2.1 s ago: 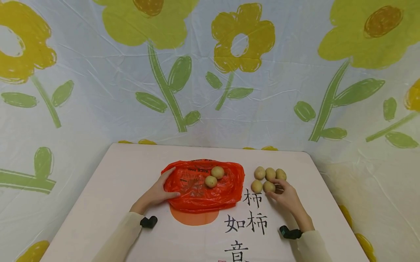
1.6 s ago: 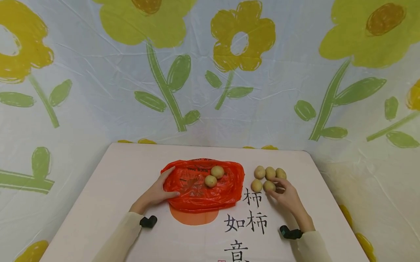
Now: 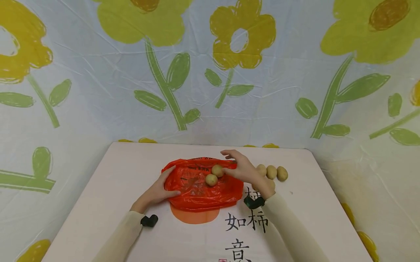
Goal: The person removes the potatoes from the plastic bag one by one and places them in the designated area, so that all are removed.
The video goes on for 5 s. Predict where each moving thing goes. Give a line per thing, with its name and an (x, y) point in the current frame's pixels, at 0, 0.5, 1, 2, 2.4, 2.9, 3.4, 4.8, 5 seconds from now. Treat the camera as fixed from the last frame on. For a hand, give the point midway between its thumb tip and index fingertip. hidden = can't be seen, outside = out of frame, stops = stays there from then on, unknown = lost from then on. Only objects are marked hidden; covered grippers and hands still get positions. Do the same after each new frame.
small yellow potato: (218, 170) (218, 170) (217, 170) (217, 170) (216, 170) (210, 168) stops
right hand: (223, 161) (213, 168) (212, 165) (215, 169) (215, 170) (210, 169) stops

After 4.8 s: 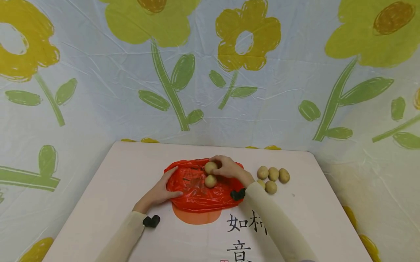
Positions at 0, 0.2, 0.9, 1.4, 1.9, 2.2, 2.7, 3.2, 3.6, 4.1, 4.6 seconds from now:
small yellow potato: (211, 168) (211, 167) (220, 166) (231, 168) (246, 173) (255, 176) (265, 181) (272, 184) (279, 184) (286, 187) (286, 189)
right hand: (211, 167) (212, 166) (221, 165) (232, 168) (248, 172) (257, 176) (267, 181) (274, 184) (283, 184) (289, 187) (290, 188)

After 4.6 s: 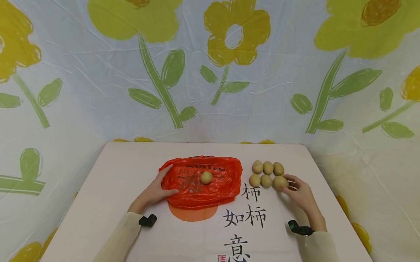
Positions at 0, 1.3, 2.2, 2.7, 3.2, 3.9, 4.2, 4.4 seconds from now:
right hand: (284, 182) (282, 180) (284, 173) (271, 165) (252, 159) (235, 153) (229, 153) (224, 153)

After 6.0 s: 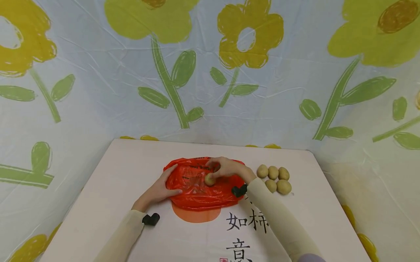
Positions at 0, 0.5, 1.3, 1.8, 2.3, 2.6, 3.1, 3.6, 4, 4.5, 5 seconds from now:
small yellow potato: (210, 180) (210, 179) (210, 180) (210, 179) (212, 175) (213, 172) (218, 171) (226, 169) (234, 171) (245, 176) (256, 182)
right hand: (208, 173) (209, 177) (210, 180) (210, 179) (212, 176) (214, 172) (218, 170) (227, 169) (235, 171) (247, 177) (259, 183)

